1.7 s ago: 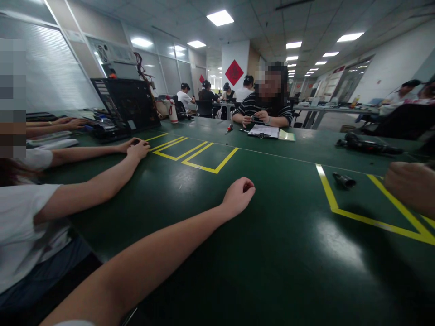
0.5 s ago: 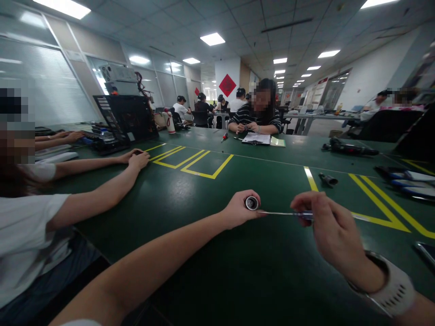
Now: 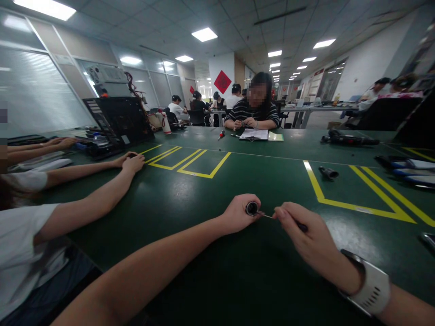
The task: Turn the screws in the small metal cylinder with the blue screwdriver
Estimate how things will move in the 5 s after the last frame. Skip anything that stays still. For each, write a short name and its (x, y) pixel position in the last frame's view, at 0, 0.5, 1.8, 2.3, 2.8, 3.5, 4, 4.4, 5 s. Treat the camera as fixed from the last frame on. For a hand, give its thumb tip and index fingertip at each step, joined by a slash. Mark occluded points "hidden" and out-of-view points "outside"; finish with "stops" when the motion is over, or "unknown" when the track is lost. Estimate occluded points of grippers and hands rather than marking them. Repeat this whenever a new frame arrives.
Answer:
blue-handled screwdriver: (285, 220) (283, 213) (285, 211) (286, 210) (288, 214) (287, 215) (286, 209) stops
right hand: (278, 212)/(279, 228) (275, 206)/(274, 210) (278, 204)/(276, 207) (279, 200)/(278, 207) (274, 210)/(275, 216) (274, 210)/(274, 215) (280, 201)/(279, 205) (276, 205)/(274, 208) (281, 200)/(277, 204)

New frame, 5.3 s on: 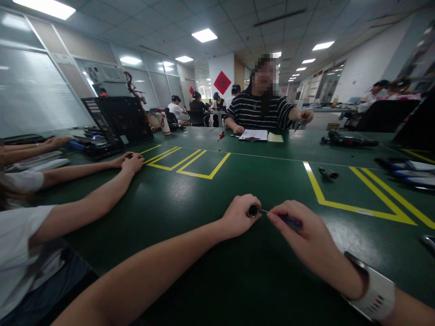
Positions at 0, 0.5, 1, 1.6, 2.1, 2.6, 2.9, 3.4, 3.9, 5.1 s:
blue-handled screwdriver: (284, 218) (287, 212) (214, 300) (267, 205) (267, 212) (279, 204) (286, 200) (271, 201) (279, 212) (269, 206)
small metal cylinder: (253, 211) (253, 211) (220, 181) (237, 194) (243, 202) (245, 204) (245, 205) (245, 205) (245, 205) (242, 198)
left hand: (260, 216)/(258, 213) (262, 219)/(260, 215) (229, 183)/(225, 181) (246, 199)/(242, 196) (251, 208)/(249, 205) (252, 211)/(250, 207) (252, 211)/(251, 207) (252, 211)/(251, 207) (253, 210)/(251, 206) (253, 203)/(248, 201)
right hand: (270, 218)/(269, 221) (275, 207)/(275, 215) outside/(203, 300) (266, 216)/(264, 218) (268, 217)/(258, 216) (274, 207)/(268, 203) (279, 201)/(273, 198) (270, 209)/(262, 201) (277, 208)/(271, 215) (268, 204)/(260, 205)

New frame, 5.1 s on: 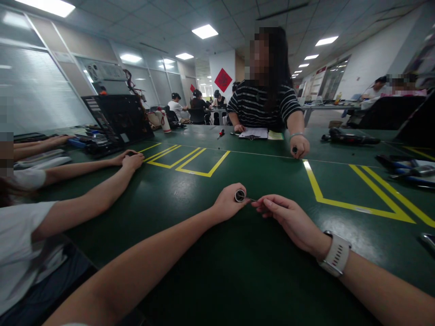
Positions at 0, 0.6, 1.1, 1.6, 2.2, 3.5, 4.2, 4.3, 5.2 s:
blue-handled screwdriver: (265, 203) (276, 201) (283, 196) (268, 201) (278, 206) stops
small metal cylinder: (239, 196) (242, 196) (250, 195) stops
left hand: (250, 200)/(245, 198) (250, 202)/(250, 196) (256, 202)/(257, 199) (253, 201)/(256, 198) (248, 199)/(251, 196) stops
right hand: (264, 201)/(257, 203) (277, 195)/(274, 199) (284, 191)/(280, 196) (263, 202)/(259, 197) (269, 203)/(265, 206) (272, 195)/(269, 202) (271, 197)/(266, 201) stops

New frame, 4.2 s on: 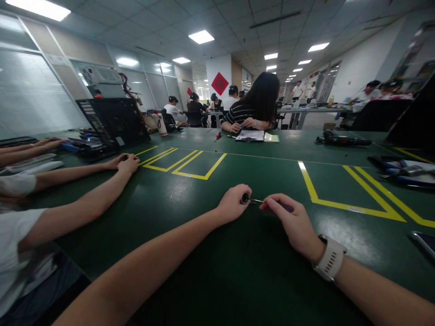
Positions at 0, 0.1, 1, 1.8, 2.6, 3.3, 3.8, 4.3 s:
blue-handled screwdriver: (273, 204) (273, 207) (273, 206) (273, 200) (276, 202) (281, 197) (273, 195) (245, 185)
left hand: (248, 201)/(249, 200) (247, 201)/(250, 201) (245, 200)/(249, 201) (247, 199)/(248, 196) (246, 200)/(249, 197) (251, 203)/(251, 199) (255, 198)/(254, 194) (238, 181)/(239, 181)
right hand: (267, 200)/(262, 204) (263, 203)/(259, 208) (265, 201)/(261, 206) (272, 195)/(268, 198) (272, 196)/(271, 199) (273, 192)/(271, 192) (266, 196)/(261, 195) (241, 205)/(237, 196)

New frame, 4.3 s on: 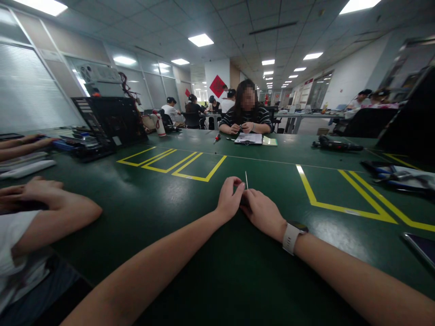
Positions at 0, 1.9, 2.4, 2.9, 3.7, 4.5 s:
blue-handled screwdriver: (247, 187) (364, 170) (355, 167) (346, 165) (242, 229) (284, 223)
small metal cylinder: (242, 196) (327, 182) stops
small metal cylinder: hidden hidden hidden hidden (250, 203) (254, 210)
left hand: (241, 184)/(242, 183) (247, 187)/(247, 188) (248, 187)/(249, 189) (250, 190)/(251, 190) (257, 193)/(263, 191) (263, 216)/(259, 213)
right hand: (244, 207)/(240, 198) (365, 173)/(354, 177) unknown

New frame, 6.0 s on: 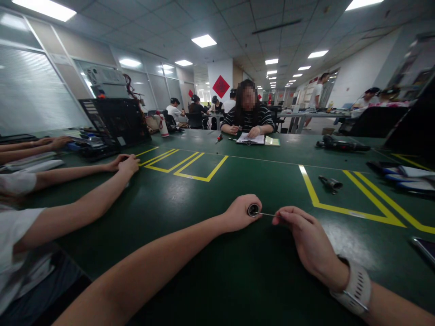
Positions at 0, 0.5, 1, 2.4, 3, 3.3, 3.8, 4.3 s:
blue-handled screwdriver: (282, 216) (280, 214) (282, 216) (286, 216) (286, 218) (289, 220) (289, 219) (292, 217)
left hand: (263, 217)/(259, 215) (263, 214)/(257, 212) (259, 214)/(257, 212) (254, 212)/(257, 210) (253, 212)/(256, 211) (255, 214)/(257, 211) (260, 223)/(259, 216) (253, 216)/(255, 206)
right hand: (281, 212)/(277, 215) (281, 210)/(276, 212) (283, 211)/(280, 214) (282, 211)/(280, 215) (282, 212)/(280, 217) (284, 213)/(283, 218) (282, 212)/(280, 218) (290, 212)/(288, 216)

